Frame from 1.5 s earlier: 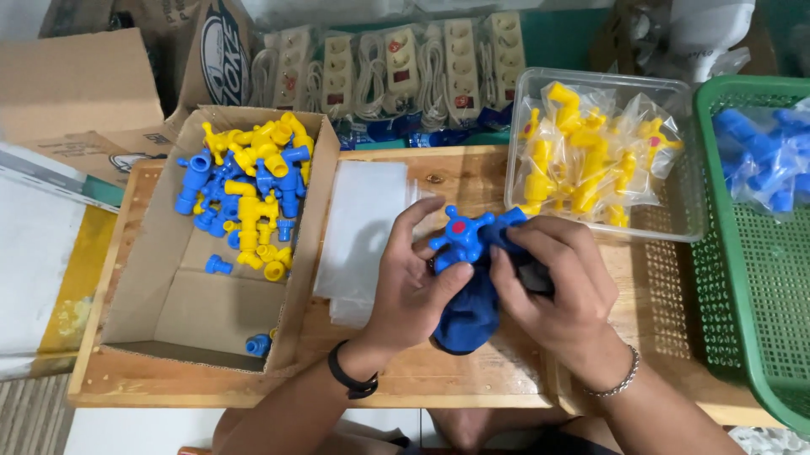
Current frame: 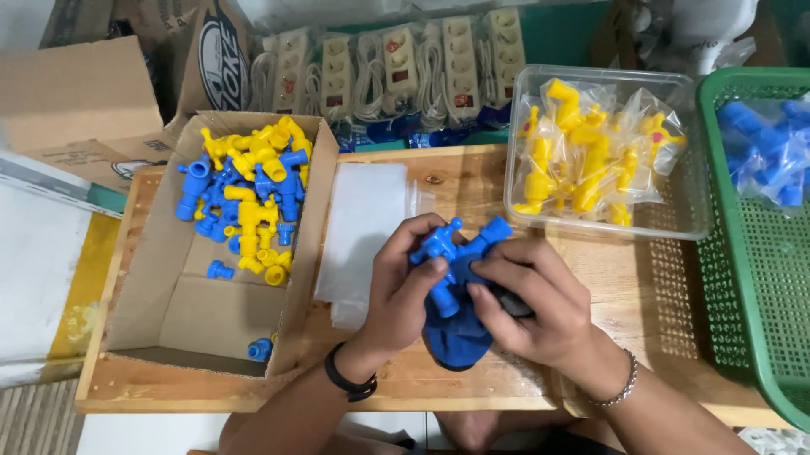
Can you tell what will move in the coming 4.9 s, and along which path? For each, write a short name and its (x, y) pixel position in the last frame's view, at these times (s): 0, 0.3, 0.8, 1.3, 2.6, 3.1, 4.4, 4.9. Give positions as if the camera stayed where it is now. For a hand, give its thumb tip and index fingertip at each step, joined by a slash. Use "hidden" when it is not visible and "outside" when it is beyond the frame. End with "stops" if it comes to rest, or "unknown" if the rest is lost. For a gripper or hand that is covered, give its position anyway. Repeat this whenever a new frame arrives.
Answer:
blue plastic faucet: (453, 257) (459, 270) (468, 264) (470, 257) (480, 257) (467, 270) (473, 251) (469, 245)
dark blue cloth: (466, 322) (466, 330) (466, 325) (478, 311) (485, 316) (486, 330) (480, 325) (473, 323)
left hand: (443, 255)/(447, 224) (442, 249)/(453, 271) (452, 249)/(474, 227) (470, 265)/(469, 235) (470, 267)/(470, 258) (454, 259)/(472, 232) (463, 267)/(468, 220) (462, 265)/(461, 228)
right hand: (472, 278)/(472, 266) (477, 281)/(477, 271) (495, 253)/(496, 243) (490, 271)/(493, 258) (520, 239)/(512, 232) (492, 258)/(499, 248) (493, 258)/(489, 249) (480, 268)/(479, 266)

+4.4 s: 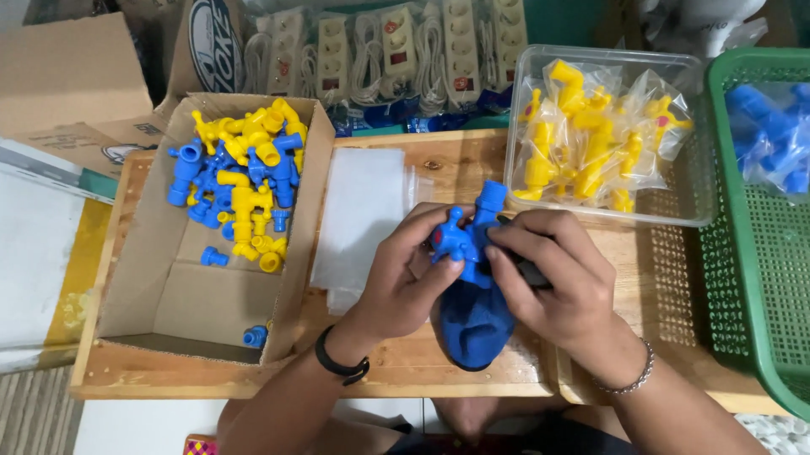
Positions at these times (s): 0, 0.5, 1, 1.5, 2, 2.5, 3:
blue plastic faucet: (472, 238) (468, 231) (451, 230) (440, 231) (432, 225) (433, 230) (438, 237)
left hand: (461, 254)/(467, 206) (460, 252)/(460, 215) (448, 245)/(429, 221) (451, 255)/(420, 244) (446, 247)/(407, 240) (449, 258)/(408, 248) (457, 267)/(418, 260)
right hand: (492, 245)/(489, 236) (479, 256)/(478, 253) (511, 252)/(508, 240) (480, 251)/(480, 249) (465, 263)/(466, 260) (483, 245)/(482, 240) (487, 244)/(485, 238)

